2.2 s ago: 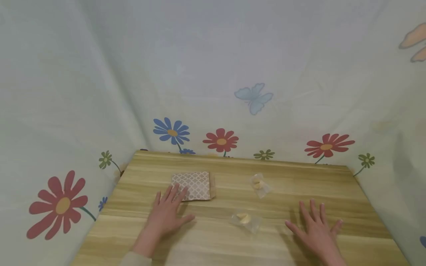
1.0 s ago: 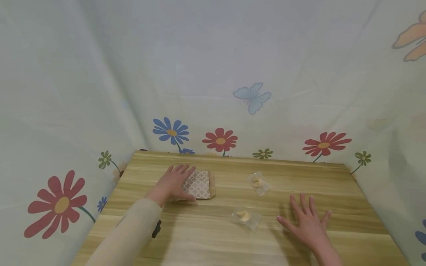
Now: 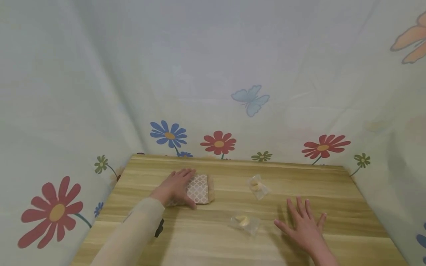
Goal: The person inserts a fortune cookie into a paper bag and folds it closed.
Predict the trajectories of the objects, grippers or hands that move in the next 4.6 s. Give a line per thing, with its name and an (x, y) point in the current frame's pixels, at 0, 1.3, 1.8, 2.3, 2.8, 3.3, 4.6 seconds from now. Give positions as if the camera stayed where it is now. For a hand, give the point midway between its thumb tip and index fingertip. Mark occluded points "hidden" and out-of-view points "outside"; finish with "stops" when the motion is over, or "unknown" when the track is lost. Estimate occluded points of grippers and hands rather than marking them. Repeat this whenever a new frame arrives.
patterned brown paper bag: (196, 189) (196, 188) (201, 186) (204, 188) (203, 190) (207, 194) (211, 195)
left hand: (193, 186) (191, 187) (197, 186) (201, 186) (201, 189) (207, 192) (210, 193)
right hand: (275, 208) (276, 207) (276, 205) (269, 200) (247, 203) (241, 212) (238, 215)

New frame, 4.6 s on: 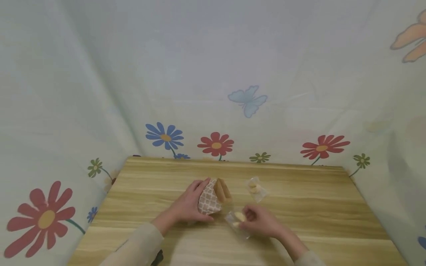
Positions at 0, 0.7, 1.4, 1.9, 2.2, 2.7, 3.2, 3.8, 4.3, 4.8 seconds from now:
patterned brown paper bag: (208, 199) (211, 199) (213, 199) (214, 199) stops
wrapped fortune cookie: (239, 219) (254, 187) (237, 184) (235, 187) (235, 187) (232, 187) (230, 187) (225, 190) stops
left hand: (207, 196) (211, 196) (213, 196) (213, 195) (213, 196) (213, 195) (214, 195) stops
right hand: (236, 219) (251, 188) (234, 186) (232, 189) (232, 190) (228, 190) (225, 189) (226, 187) (230, 186) (229, 191)

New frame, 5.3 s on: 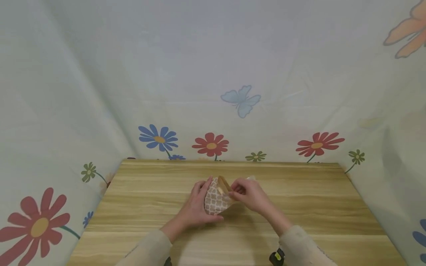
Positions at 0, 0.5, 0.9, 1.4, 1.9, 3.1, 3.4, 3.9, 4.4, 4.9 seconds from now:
wrapped fortune cookie: hidden hidden hidden (251, 188) (251, 188) (245, 191) (243, 193) (241, 191) (241, 181) (233, 181)
right hand: (225, 191) (225, 189) (227, 190) (250, 181) (255, 177) (242, 186) (241, 190) (238, 192) (241, 180) (233, 181)

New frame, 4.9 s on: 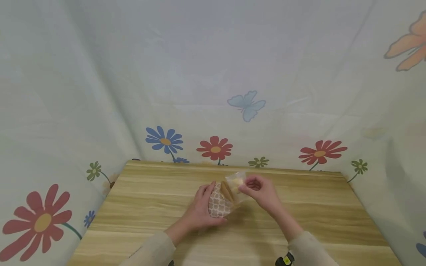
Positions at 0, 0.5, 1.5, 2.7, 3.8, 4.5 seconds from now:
wrapped fortune cookie: (237, 184) (233, 186) (232, 188) (227, 192) hidden hidden
right hand: (237, 184) (232, 187) (230, 189) (230, 188) (230, 189) (235, 191)

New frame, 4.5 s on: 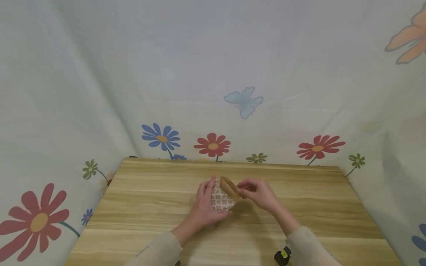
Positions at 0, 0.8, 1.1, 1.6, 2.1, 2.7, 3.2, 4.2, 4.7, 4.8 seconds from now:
patterned brown paper bag: (219, 199) (218, 204) (219, 203) (225, 211) (230, 209) (233, 212) (233, 211) (231, 215) stops
left hand: (219, 192) (213, 178) (216, 178) (217, 186) (218, 189) (216, 193) stops
right hand: (233, 188) (233, 187) (233, 187) (234, 186) (239, 182) (239, 191) (242, 191) (242, 196) (241, 191) (241, 192)

